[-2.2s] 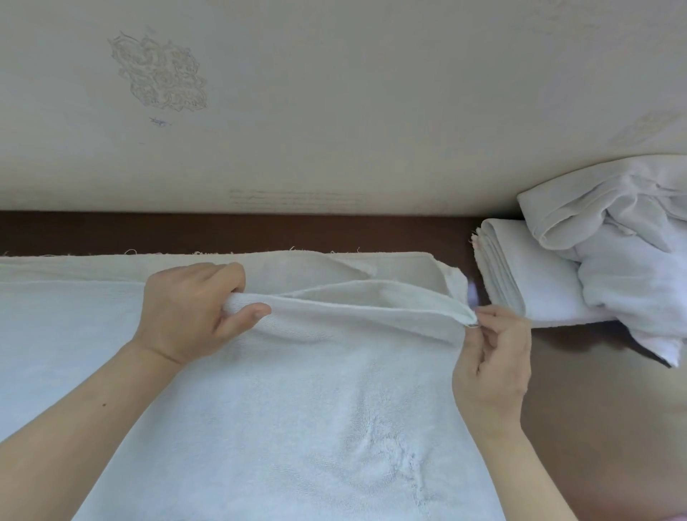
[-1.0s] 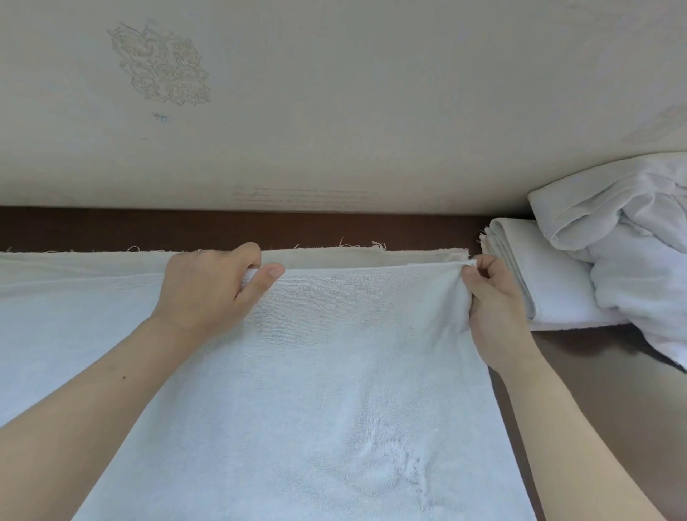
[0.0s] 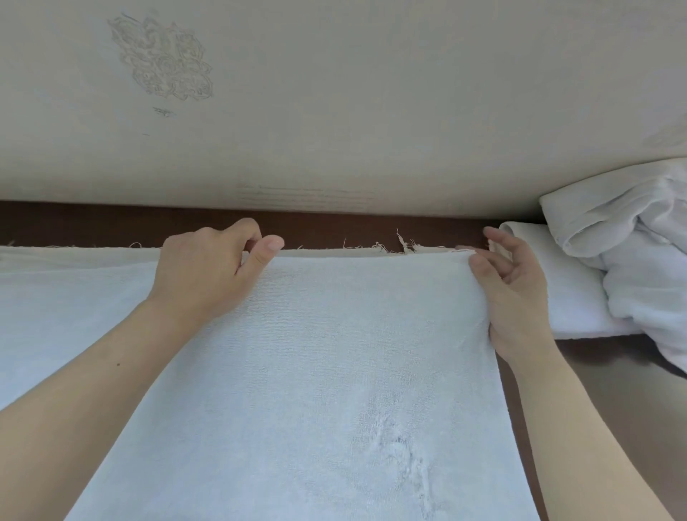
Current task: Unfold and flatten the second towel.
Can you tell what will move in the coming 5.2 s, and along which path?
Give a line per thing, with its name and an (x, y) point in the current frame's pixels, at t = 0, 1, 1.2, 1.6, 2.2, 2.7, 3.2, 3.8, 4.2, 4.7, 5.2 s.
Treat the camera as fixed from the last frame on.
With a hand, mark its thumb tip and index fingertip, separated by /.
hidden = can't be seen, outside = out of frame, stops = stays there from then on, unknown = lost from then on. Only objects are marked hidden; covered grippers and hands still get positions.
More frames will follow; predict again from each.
white towel with frayed edges: (258, 387) (254, 370) (251, 370) (223, 380) (209, 376) (178, 368) (176, 368) (183, 352) (203, 348) (237, 365) (210, 387)
left hand: (276, 239)/(244, 256) (299, 213)/(256, 240) (288, 211)/(252, 238) (180, 254)/(187, 250) outside outside (15, 277)/outside outside outside (86, 377)/(77, 314) (31, 409)/(16, 344)
right hand: (474, 257)/(485, 231) (472, 239)/(470, 222) (469, 235)/(467, 219) (471, 238)/(476, 223) (103, 266)/(103, 239) (108, 240)/(131, 246) (104, 232)/(121, 234) (128, 185)/(177, 213) (179, 198)/(218, 220) (136, 314)/(165, 261) (391, 324)/(414, 287)

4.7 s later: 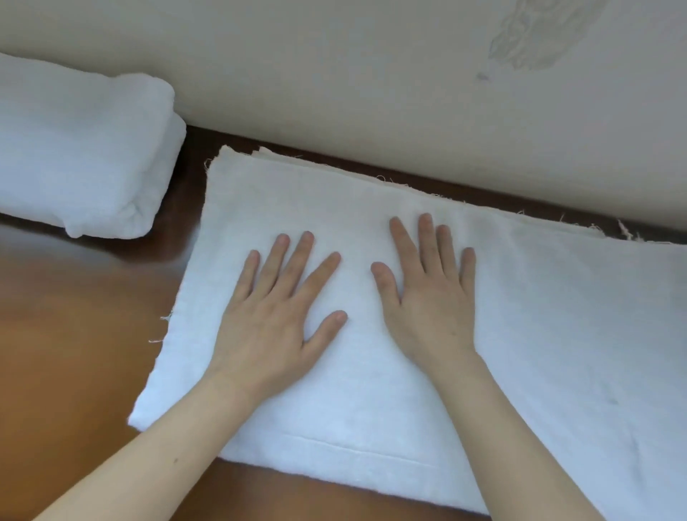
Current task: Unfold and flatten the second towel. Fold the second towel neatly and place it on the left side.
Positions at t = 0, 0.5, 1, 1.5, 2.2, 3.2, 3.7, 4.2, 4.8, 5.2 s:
white towel with frayed edges: (478, 333) (429, 345) (425, 357) (431, 352) (461, 355) (488, 370) (409, 364) (347, 363) (354, 354) (349, 356)
left hand: (335, 310)/(326, 253) (299, 325)/(285, 268) (556, 400)/(536, 332) (551, 398)/(539, 333) (556, 401)/(544, 336) (457, 371)/(437, 302) (418, 349)/(394, 280) (400, 220)/(439, 307) (509, 208)/(440, 227) (464, 210)/(388, 168)
right hand: (381, 264)/(399, 220) (613, 329)/(634, 296) (676, 397)/outside outside/(685, 276) (661, 344)/(678, 307) outside (646, 283)/(646, 293) (442, 291)/(459, 296) (404, 408)/(477, 412) (388, 447)/(471, 422)

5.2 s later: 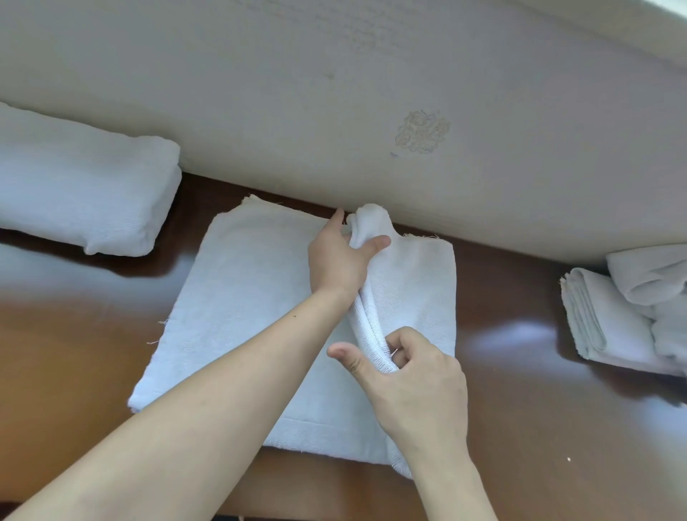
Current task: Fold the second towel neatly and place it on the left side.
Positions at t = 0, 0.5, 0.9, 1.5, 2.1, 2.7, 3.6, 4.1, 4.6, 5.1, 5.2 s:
white towel with frayed edges: (311, 333) (289, 317) (274, 323) (280, 323) (291, 327) (288, 316) (286, 318) (282, 321) (277, 318) (300, 300) (304, 293)
left hand: (388, 238)/(339, 210) (292, 190)/(240, 159) (242, 221)/(207, 172) (296, 265)/(291, 229) (305, 265)/(305, 225) (292, 314)/(287, 264) (237, 392)/(237, 333) (233, 460)/(235, 372) (243, 419)/(253, 367) (248, 386)/(260, 353) (255, 368)/(267, 342)
right hand: (334, 355)/(388, 363) (178, 297)/(253, 326) (119, 296)/(167, 324) (314, 271)/(331, 251) (338, 268)/(359, 240) (328, 283)/(349, 251) (300, 368)/(337, 329) (337, 427)/(347, 391) (348, 377)/(345, 380) (329, 445)/(344, 347) (334, 418)/(342, 338)

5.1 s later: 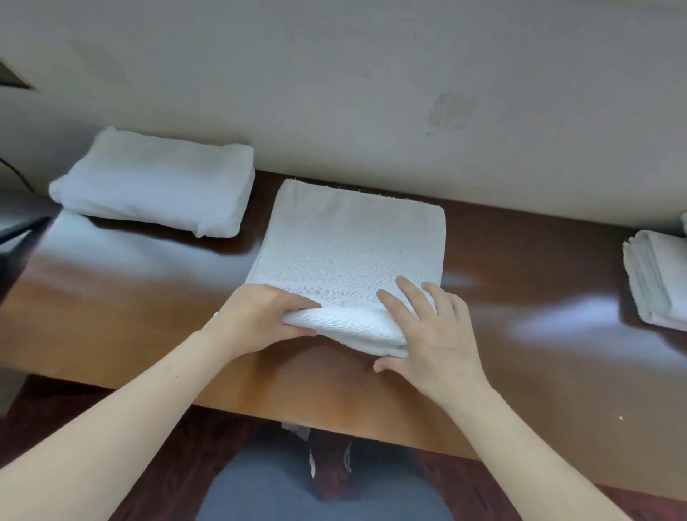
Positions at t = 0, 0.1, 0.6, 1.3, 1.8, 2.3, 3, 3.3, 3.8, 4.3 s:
white towel with frayed edges: (349, 263) (352, 258) (340, 247) (360, 219) (357, 222) (356, 214) (359, 225) stops
left hand: (312, 329)/(320, 305) (317, 316)/(325, 297) (323, 273)/(327, 258) (355, 185)/(338, 178) (308, 184)/(299, 184) (319, 157)/(300, 167) (318, 167)/(299, 171) (357, 195)/(354, 190) (323, 193)/(321, 172) (345, 214)/(341, 184)
right hand: (375, 375)/(386, 301) (380, 356)/(384, 293) (377, 290)/(379, 254) (401, 188)/(411, 187) (417, 179)/(425, 195) (414, 174)/(432, 196) (409, 184)/(425, 197) (410, 172)/(426, 185) (393, 210)/(410, 192) (387, 211)/(398, 189)

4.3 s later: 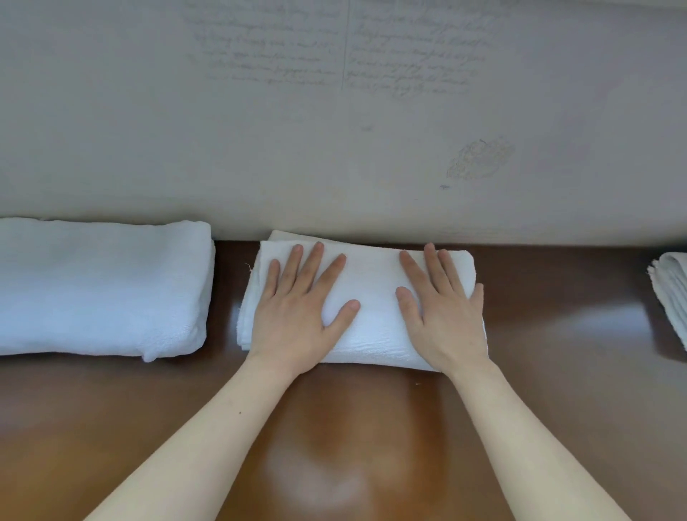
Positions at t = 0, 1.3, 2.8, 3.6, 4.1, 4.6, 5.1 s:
white towel with frayed edges: (363, 304) (373, 336) (59, 267) (9, 266) (18, 265) (16, 273) (31, 275)
left hand: (351, 298)/(336, 253) (303, 277)/(280, 296) outside outside/(30, 202) outside outside/(3, 225) outside/(7, 213)
right hand: (404, 286)/(408, 251) (451, 269)/(478, 261) (151, 195)/(219, 217) outside/(39, 227) (62, 252)/(112, 206) (55, 270)/(101, 219) (71, 259)/(111, 214)

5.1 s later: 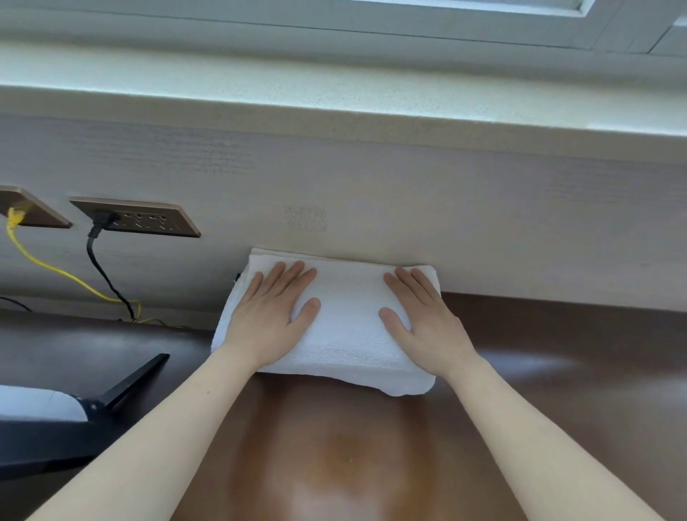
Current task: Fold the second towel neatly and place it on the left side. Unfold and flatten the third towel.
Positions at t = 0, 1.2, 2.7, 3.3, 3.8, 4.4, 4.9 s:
left hand: (312, 298)/(310, 266) (337, 302)/(332, 269) unknown
right hand: (384, 307)/(388, 272) (360, 298)/(373, 262) unknown

